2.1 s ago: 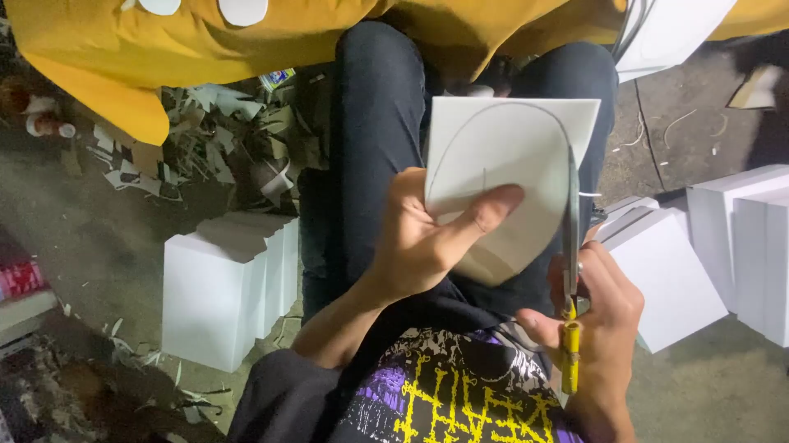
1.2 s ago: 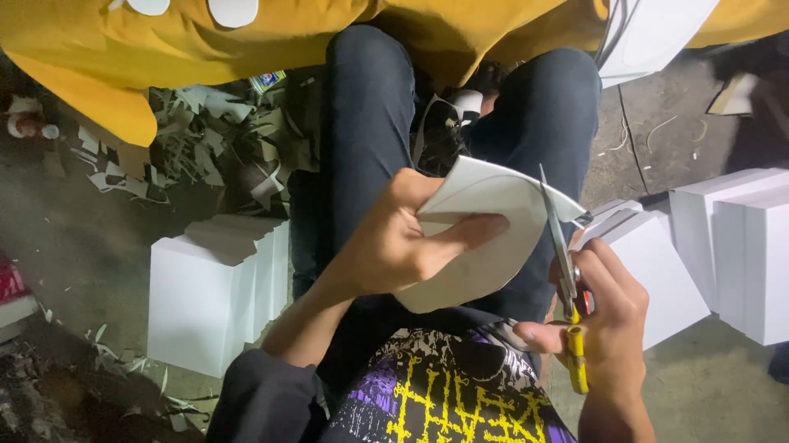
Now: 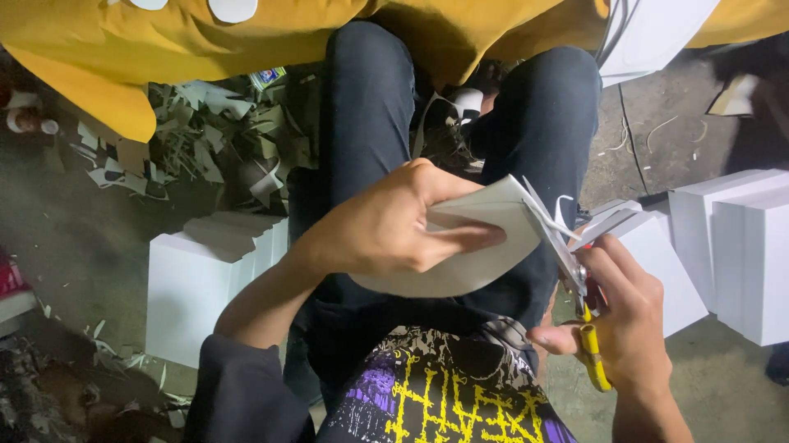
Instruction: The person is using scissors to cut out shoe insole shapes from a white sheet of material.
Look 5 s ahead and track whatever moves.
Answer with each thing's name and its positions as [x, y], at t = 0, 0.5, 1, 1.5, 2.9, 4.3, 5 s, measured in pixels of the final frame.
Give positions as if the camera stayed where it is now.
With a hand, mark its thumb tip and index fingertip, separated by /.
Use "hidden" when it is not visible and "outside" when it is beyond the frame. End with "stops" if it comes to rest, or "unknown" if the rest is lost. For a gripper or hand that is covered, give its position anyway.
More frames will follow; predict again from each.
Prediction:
scissors with yellow and red handles: [576, 278] [571, 268] [542, 271] [544, 278] [555, 283] [566, 290] [564, 279]
white sheet with traced insole shape: [462, 246] [444, 235] [423, 219] [423, 226] [399, 219] [360, 171] [358, 126]
left hand: [498, 244]/[499, 244] [371, 258]/[455, 291] [506, 217]/[523, 250] [507, 260]/[518, 236] [487, 274]/[495, 283] [461, 237]/[485, 243] [474, 222]/[476, 217]
right hand: [535, 337]/[574, 278] [531, 318]/[558, 289] [497, 322]/[519, 276] [502, 338]/[521, 289] [512, 345]/[544, 290] [527, 354]/[550, 256] [523, 343]/[561, 284]

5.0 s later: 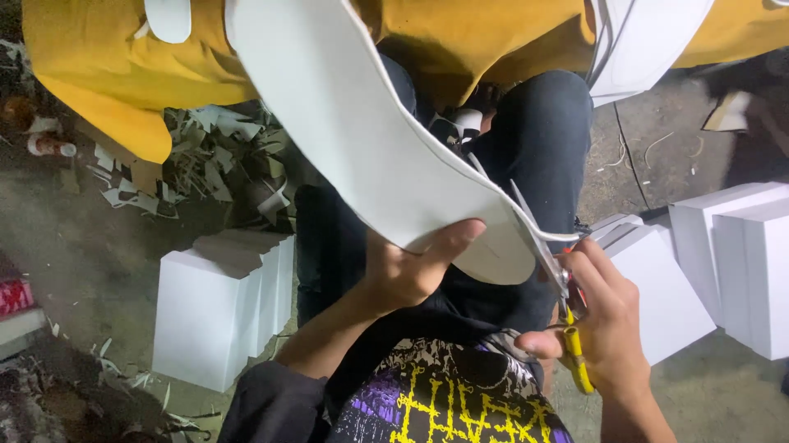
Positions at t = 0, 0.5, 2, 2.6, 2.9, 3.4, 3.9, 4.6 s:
scissors with yellow and red handles: [558, 281] [576, 280] [544, 279] [541, 289] [539, 295] [532, 300] [539, 293] [546, 287]
white sheet with traced insole shape: [364, 141] [402, 136] [447, 159] [447, 168] [448, 167] [458, 179] [468, 198] [497, 208]
left hand: [473, 230]/[473, 222] [471, 233]/[452, 177] [456, 243]/[467, 221] [451, 198]/[445, 199] [455, 206]/[449, 204] [452, 198]/[460, 175] [473, 227]/[461, 240] [500, 219]/[491, 224]
right hand: [520, 341]/[556, 287] [536, 318]/[549, 287] [499, 320]/[553, 300] [505, 349]/[552, 307] [507, 359]/[535, 293] [501, 357]/[525, 294] [541, 278]/[543, 305] [536, 273]/[541, 299]

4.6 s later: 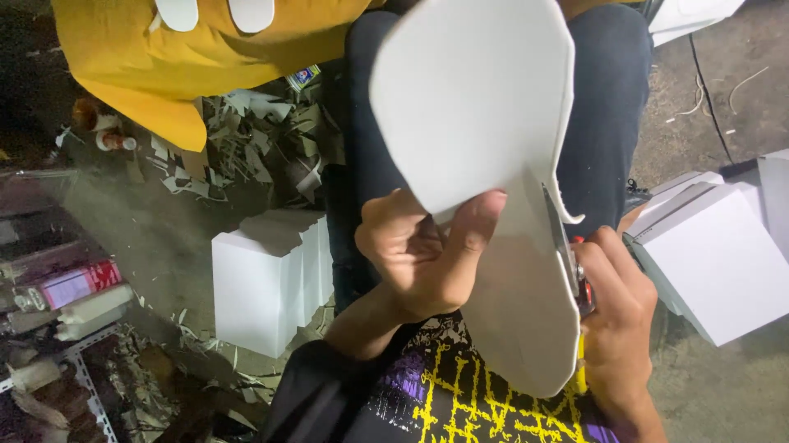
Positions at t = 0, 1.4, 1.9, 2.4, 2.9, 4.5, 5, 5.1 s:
scissors with yellow and red handles: [572, 271] [572, 220] [572, 211] [587, 229] [589, 219] outside outside outside
white sheet with traced insole shape: [493, 191] [514, 202] [521, 230] [520, 239] [515, 224] hidden hidden hidden
white sheet with traced insole shape: [693, 15] [693, 15] [693, 15] [693, 15] [693, 15] hidden [443, 81] [423, 110]
left hand: [494, 205]/[488, 209] [491, 173]/[483, 140] [515, 179]/[512, 179] [526, 190]/[523, 204] [521, 184]/[526, 181] unknown
right hand: [560, 255]/[566, 284] [556, 264]/[585, 309] [568, 247]/[578, 292] [577, 245]/[588, 280] [577, 235]/[595, 285] outside outside outside

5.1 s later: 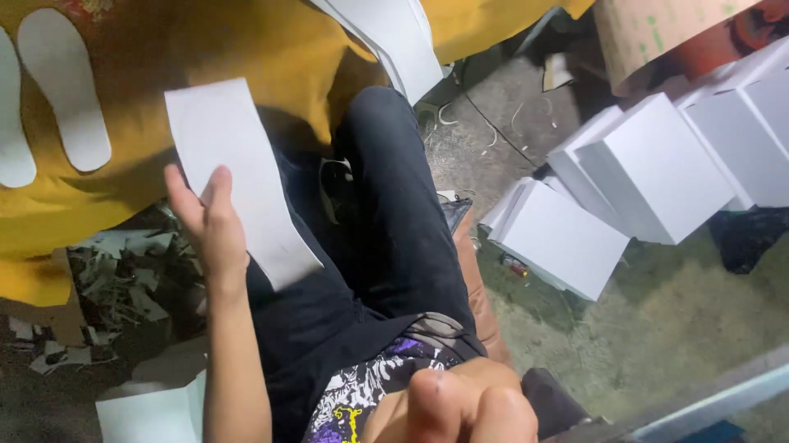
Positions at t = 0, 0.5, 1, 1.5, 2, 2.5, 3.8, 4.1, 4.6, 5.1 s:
scissors with yellow and red handles: [690, 412] [403, 436] [328, 246] [334, 240] [342, 242] [356, 245] [372, 245] [377, 245] [383, 234] [342, 237]
white sheet with traced insole shape: [240, 178] [203, 178] [257, 221] [252, 202] [262, 200] [265, 203] [292, 227] [287, 236] [304, 252] [296, 255]
left hand: [224, 171]/[204, 159] [217, 197]/[139, 163] [224, 253]/[221, 195] [233, 216]/[232, 207] [252, 214]/[242, 209] [251, 208]/[257, 204] [261, 228]/[274, 210] [262, 226]/[254, 250] [223, 226]/[252, 225] [344, 286]/[358, 271]
right hand: [469, 372]/[443, 421] [439, 371]/[462, 357] [300, 280]/[315, 261] [304, 271]/[329, 258] [306, 266]/[347, 263] [321, 268]/[367, 259] [336, 280]/[374, 256] [348, 287]/[372, 250] [349, 267]/[382, 248] [308, 279]/[337, 237]

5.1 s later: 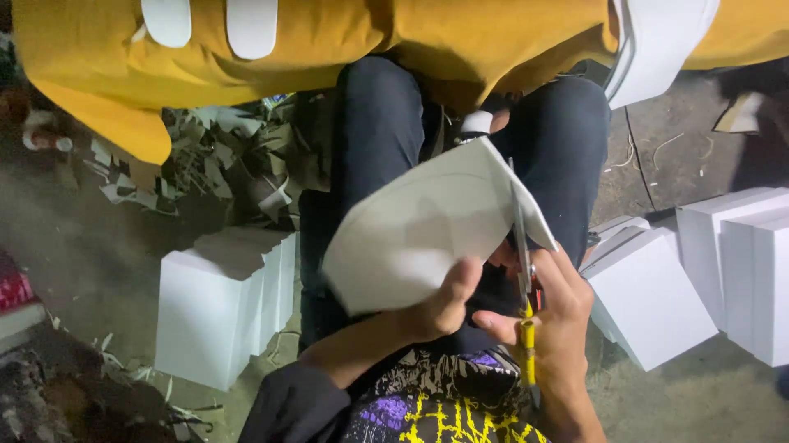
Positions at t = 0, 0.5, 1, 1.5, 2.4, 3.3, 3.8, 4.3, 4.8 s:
scissors with yellow and red handles: [525, 277] [540, 299] [540, 301] [546, 296] [549, 296] [543, 296] [552, 287] [547, 290] [544, 298]
white sheet with traced insole shape: [419, 234] [394, 253] [365, 252] [331, 229] [379, 168] [364, 141] [414, 151] [433, 156] [440, 164]
left hand: [463, 294]/[484, 285] [487, 261]/[486, 285] [469, 261]/[478, 267] [453, 261]/[468, 248] [462, 234]/[446, 159] [459, 240]/[441, 202] [459, 254]/[445, 215] [487, 249]/[467, 237] [442, 228]/[418, 238]
right hand: [478, 315]/[505, 263] [493, 334]/[520, 282] [497, 343]/[516, 287] [496, 333]/[540, 297] [500, 336]/[540, 297] [500, 344]/[538, 292] [500, 327]/[555, 304] [498, 341]/[538, 283] [494, 338]/[552, 316]

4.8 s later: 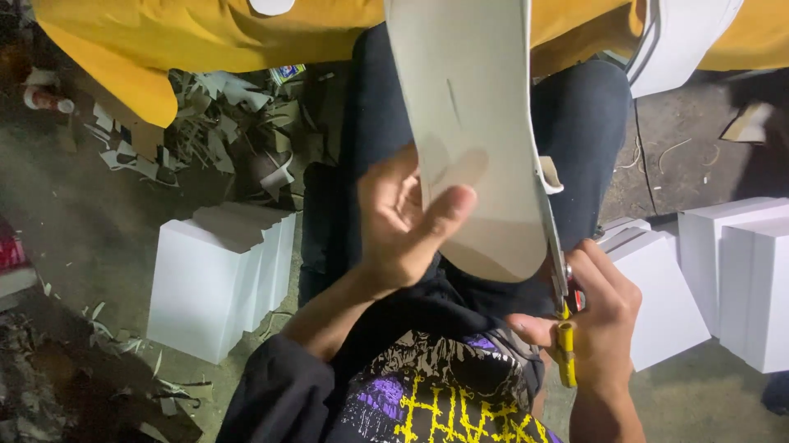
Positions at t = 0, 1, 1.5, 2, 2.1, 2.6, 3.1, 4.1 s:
scissors with yellow and red handles: [561, 281] [572, 267] [545, 267] [536, 263] [537, 264] [545, 268] [546, 266] [561, 283]
white sheet with traced insole shape: [475, 129] [487, 146] [474, 168] [483, 180] [486, 180] [500, 185] [503, 186] [510, 224]
left hand: [472, 194]/[444, 206] [496, 214]/[494, 209] [488, 195]/[488, 186] [492, 186]/[480, 156] [496, 182]/[488, 157] [505, 185]/[505, 157] [514, 172]/[519, 129] [519, 233]/[527, 226]
right hand: [509, 317]/[566, 300] [521, 315]/[542, 272] [510, 312]/[523, 278] [495, 308]/[521, 268] [494, 305]/[528, 271] [497, 288]/[555, 291] [501, 300]/[544, 284] [513, 322]/[549, 287]

